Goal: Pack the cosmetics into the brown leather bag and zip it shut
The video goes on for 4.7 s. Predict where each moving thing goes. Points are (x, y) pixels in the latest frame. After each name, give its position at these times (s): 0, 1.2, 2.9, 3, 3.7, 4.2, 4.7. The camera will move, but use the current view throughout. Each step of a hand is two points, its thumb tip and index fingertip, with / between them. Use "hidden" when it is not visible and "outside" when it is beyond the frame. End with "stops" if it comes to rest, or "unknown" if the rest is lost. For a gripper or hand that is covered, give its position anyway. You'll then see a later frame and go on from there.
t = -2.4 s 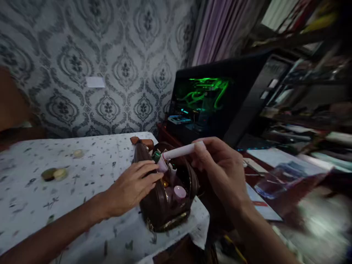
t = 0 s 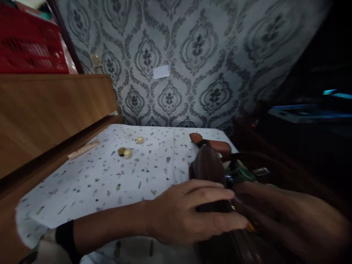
left hand: (222, 226)/(237, 221) (197, 212)/(248, 226) (234, 205)/(221, 201) (230, 204)/(219, 201) (253, 197)/(238, 207) (232, 190)/(237, 197) (165, 190)/(172, 176)
right hand: (233, 200)/(230, 202) (295, 206)/(280, 207) (265, 207)/(260, 203) (270, 208)/(260, 200) outside/(325, 210) (307, 209)/(269, 192) (288, 255)/(260, 220)

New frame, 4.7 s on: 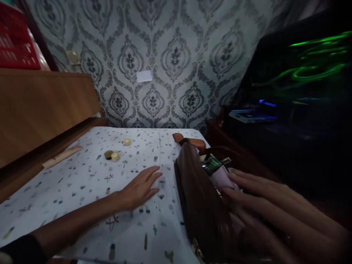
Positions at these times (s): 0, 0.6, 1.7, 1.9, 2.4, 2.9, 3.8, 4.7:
dark round jar with gold lid: (108, 155) hidden (107, 158) (103, 164) (99, 177) (94, 193) (134, 208) (311, 235)
cream jar with pale yellow lid: (115, 156) (120, 164) (117, 177) stops
left hand: (156, 187)/(161, 174) (123, 166)/(122, 153) (107, 161)/(111, 154) (101, 169)/(106, 163) (103, 172)/(106, 167) (95, 199)/(104, 183) (131, 171)/(142, 176) (203, 219)/(236, 208)
right hand: (244, 215)/(226, 194) (123, 220)/(117, 221) (132, 190)/(127, 190) (131, 190)/(126, 191) (131, 190)/(127, 190) (131, 190)/(126, 191) (128, 218)/(131, 200) (289, 254)/(282, 207)

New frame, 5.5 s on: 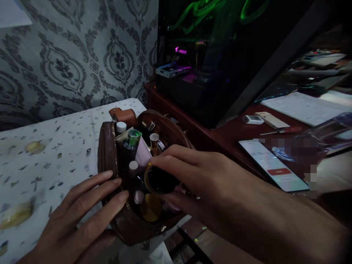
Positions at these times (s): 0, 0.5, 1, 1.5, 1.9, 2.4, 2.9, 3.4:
dark round jar with gold lid: (162, 178) (148, 181) hidden hidden hidden (144, 181) (142, 181) (140, 181)
left hand: (103, 216)/(125, 196) (105, 216)/(124, 196) (106, 216)/(123, 196) (108, 216)/(124, 197) (109, 217)/(123, 197) stops
right hand: (168, 185)/(151, 176) (173, 210)/(154, 203) (146, 204)/(135, 196) (148, 205)/(136, 193) (142, 197)/(134, 188) (160, 187)/(158, 195) (145, 189)/(139, 189) (150, 182)/(143, 185)

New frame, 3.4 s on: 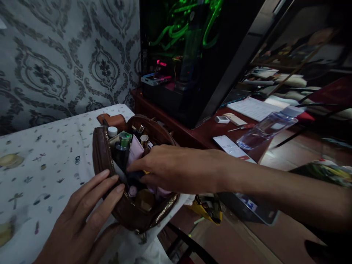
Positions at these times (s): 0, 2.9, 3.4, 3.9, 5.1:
right hand: (145, 175)/(139, 180) (144, 148)/(136, 152) (181, 125)/(167, 131) (179, 131)/(166, 137) (181, 144)/(168, 146)

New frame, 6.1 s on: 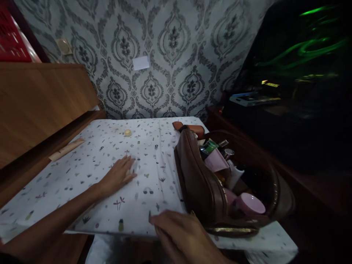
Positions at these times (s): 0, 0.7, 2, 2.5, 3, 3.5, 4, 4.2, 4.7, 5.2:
cream jar with pale yellow lid: (123, 173) (124, 184) (142, 171) (146, 171) (225, 240) (254, 178) (237, 181) (227, 189) (227, 197) (228, 205)
left hand: (134, 173)/(133, 158) (125, 189)/(129, 179) (142, 175)/(147, 165) (173, 149)/(182, 141) (222, 166)/(217, 160) (210, 159)/(211, 158) (209, 158)/(213, 158) (210, 158)/(211, 159) (210, 160)/(211, 159) (213, 160)/(218, 157)
right hand: (157, 224)/(145, 223) (135, 174)/(133, 172) (147, 157)/(142, 170) (148, 162)/(148, 169) (227, 247)/(211, 205) (245, 181)/(242, 172) (236, 185)/(227, 181) (230, 197)/(224, 194) (233, 206)/(231, 208) (238, 192)/(223, 191)

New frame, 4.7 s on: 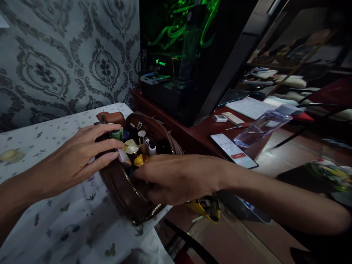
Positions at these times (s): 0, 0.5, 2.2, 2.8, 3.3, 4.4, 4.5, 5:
cream jar with pale yellow lid: (141, 185) (144, 193) hidden hidden hidden hidden hidden hidden
small cream jar: (10, 155) (10, 155) (13, 156) (57, 170) hidden (25, 201) (26, 201) (31, 199)
left hand: (115, 155)/(125, 149) (118, 154)/(129, 145) (20, 159)/(14, 151) (39, 180)/(51, 169) (70, 172)/(82, 162) (25, 201)/(41, 195) (21, 200)/(40, 198) (33, 207)/(37, 189)
right hand: (147, 190)/(147, 192) (149, 174)/(139, 179) outside (44, 195)/(51, 185) (69, 179)/(74, 171) (13, 206)/(30, 193) (12, 205)/(30, 194) (24, 192)/(39, 194)

